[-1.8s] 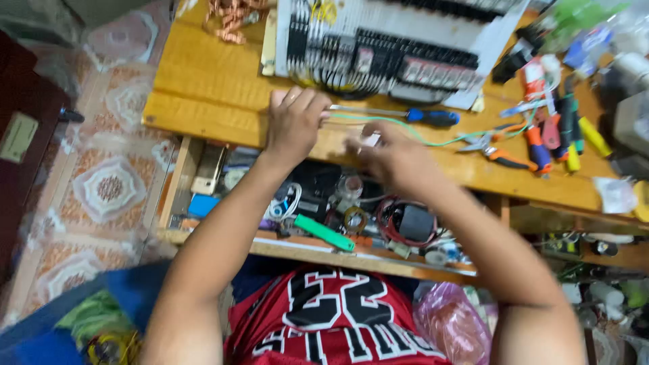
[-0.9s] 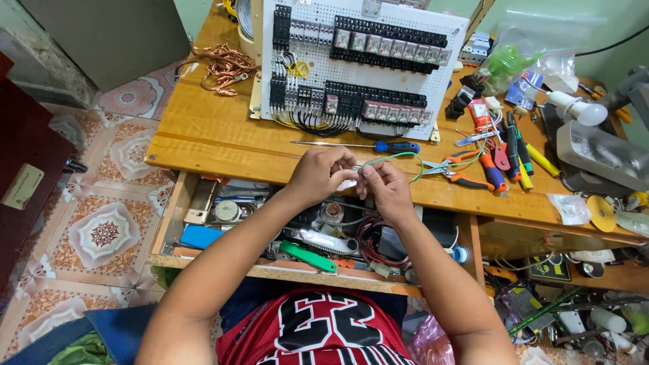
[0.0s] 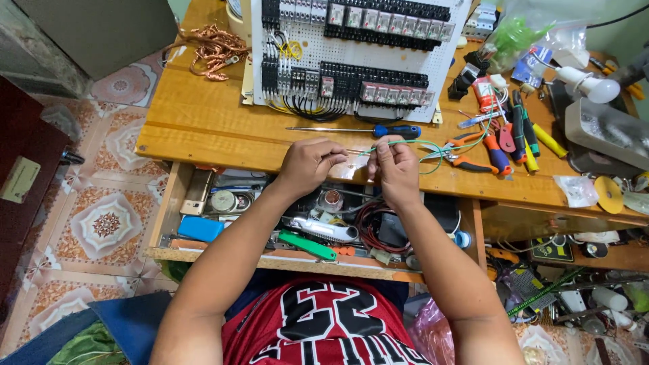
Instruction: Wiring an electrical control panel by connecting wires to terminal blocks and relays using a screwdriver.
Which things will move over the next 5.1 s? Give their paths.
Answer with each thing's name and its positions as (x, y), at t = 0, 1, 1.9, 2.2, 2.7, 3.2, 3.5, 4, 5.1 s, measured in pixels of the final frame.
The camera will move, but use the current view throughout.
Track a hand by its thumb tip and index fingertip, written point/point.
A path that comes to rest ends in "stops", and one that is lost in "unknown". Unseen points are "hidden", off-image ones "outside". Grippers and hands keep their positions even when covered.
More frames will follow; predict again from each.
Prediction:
thin green wire: (421, 143) (415, 155) (386, 149) (385, 150) (411, 147) (421, 173) (427, 170) (419, 168) (422, 179)
left hand: (347, 157)/(349, 156) (346, 150)/(337, 154) (317, 127)/(316, 136) (314, 123)/(311, 132) (299, 114)/(299, 119) (303, 118)/(300, 124) (327, 140)/(316, 107) (348, 154)/(346, 151) (330, 142)/(324, 122)
right hand: (383, 142)/(376, 145) (349, 166)/(353, 171) (338, 203)/(343, 206) (333, 215)/(338, 216) (351, 150)/(346, 142) (362, 140)/(358, 141) (362, 144)/(363, 141) (351, 155)/(350, 150) (356, 152)/(353, 153)

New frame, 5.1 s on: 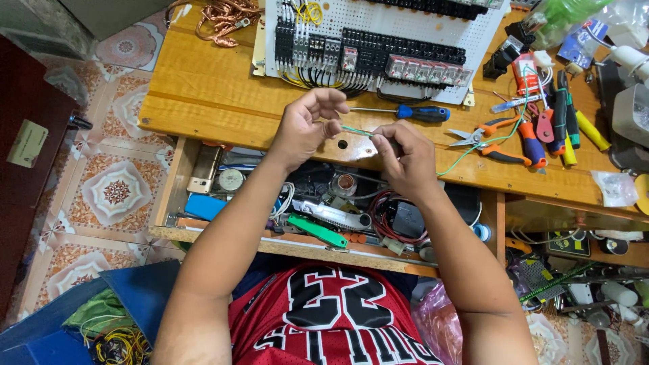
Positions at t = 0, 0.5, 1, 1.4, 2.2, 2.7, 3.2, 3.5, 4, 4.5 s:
thin green wire: (448, 169) (447, 172) (444, 174) (455, 179) (441, 172) (434, 166) (421, 150) (419, 150) (437, 150) (434, 149)
silver utility knife: (336, 216) (336, 216) (336, 216) (336, 216) (336, 216) (336, 216) (313, 207) (330, 208) (340, 138) hidden
left hand: (348, 122)/(343, 99) (359, 134)/(358, 123) (354, 126)/(354, 120) (351, 116)/(336, 87) (336, 135)/(342, 138) (338, 133)/(336, 130) (321, 126)/(321, 126) (320, 125)/(321, 127) (314, 120)/(316, 126) (315, 120)/(312, 122)
right hand: (376, 135)/(373, 136) (374, 137)/(372, 140) (369, 141)/(367, 144) (379, 131)/(378, 133) (364, 133)/(366, 136) (350, 145)/(355, 138) (318, 223)/(305, 189) (337, 209)/(309, 183) (343, 145)/(336, 134) (338, 132)/(326, 125)

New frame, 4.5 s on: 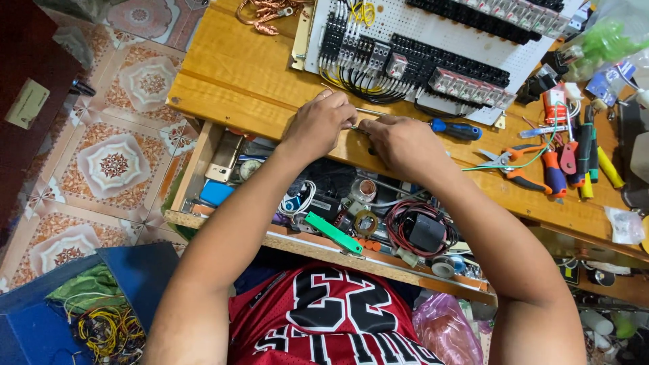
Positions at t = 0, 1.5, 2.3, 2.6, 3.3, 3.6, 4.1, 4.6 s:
right hand: (373, 139)/(361, 130) (375, 138)/(368, 133) (375, 138)/(371, 136) (373, 137)/(368, 137) (377, 142)/(379, 144) (375, 136)/(375, 135) stops

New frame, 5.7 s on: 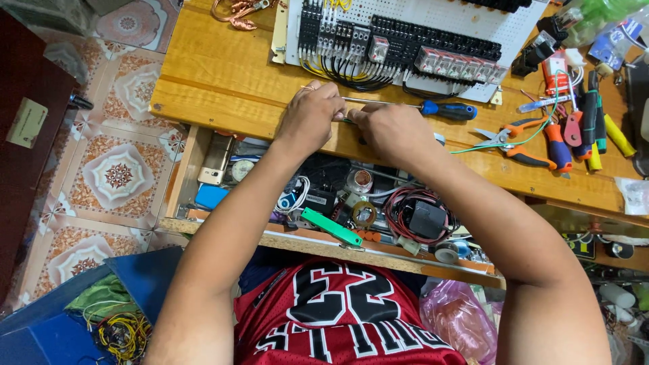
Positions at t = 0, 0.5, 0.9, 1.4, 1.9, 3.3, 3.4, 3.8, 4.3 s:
thin green wire: (459, 151) (462, 151) (466, 150) (471, 149) (442, 146) (438, 160) (439, 160) (449, 152) (446, 152)
silver utility knife: (438, 139) (442, 139) (448, 138) (452, 142) (347, 203) (367, 233) stops
left hand: (343, 113)/(335, 118) (344, 112)/(336, 119) (343, 112)/(337, 119) (341, 112)/(336, 117) (344, 102)/(341, 101) (356, 107)/(350, 115) (356, 107)/(349, 114) (354, 105)/(351, 107) (357, 114)/(367, 92)
right hand: (363, 138)/(361, 124) (362, 125)/(366, 130) (370, 127)/(372, 130) (370, 129)/(373, 129) (343, 209)/(337, 193) (349, 167)/(355, 171) (352, 165)/(355, 165) (372, 133)/(371, 127) (369, 128)/(368, 124)

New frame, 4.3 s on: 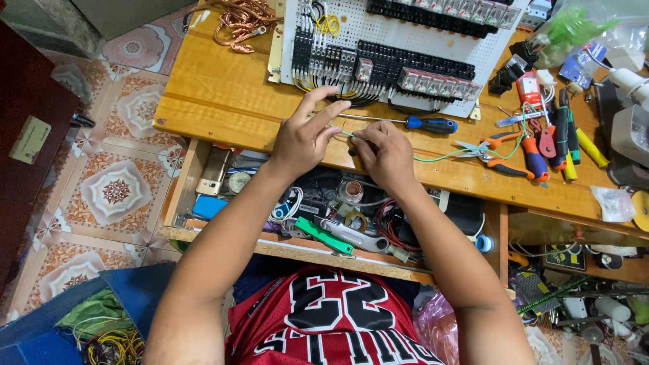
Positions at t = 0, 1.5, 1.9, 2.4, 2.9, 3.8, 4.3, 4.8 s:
thin green wire: (426, 160) (425, 159) (416, 158) (418, 157) (458, 154) (450, 151) (449, 153) (438, 157)
silver utility knife: (353, 236) (353, 236) (334, 226) (344, 213) (373, 147) hidden hidden hidden
left hand: (341, 125)/(349, 105) (340, 130)/(342, 129) (336, 130)/(338, 129) (336, 132)/(339, 126) (334, 131)/(338, 127) (333, 128)/(337, 125) stops
right hand: (355, 139)/(354, 136) (353, 144)/(355, 138) (341, 243)/(334, 216) (362, 227)/(339, 199) (373, 149)/(369, 135) (348, 137)/(344, 132) (347, 139)/(350, 135) (349, 145)/(353, 141)

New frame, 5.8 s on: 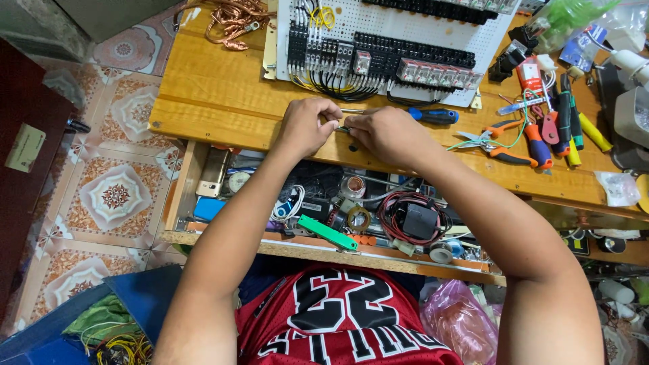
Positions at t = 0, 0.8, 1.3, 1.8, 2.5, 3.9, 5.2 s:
thin green wire: (454, 146) (450, 149) (451, 149) (449, 146) (446, 147) (453, 147) (442, 150)

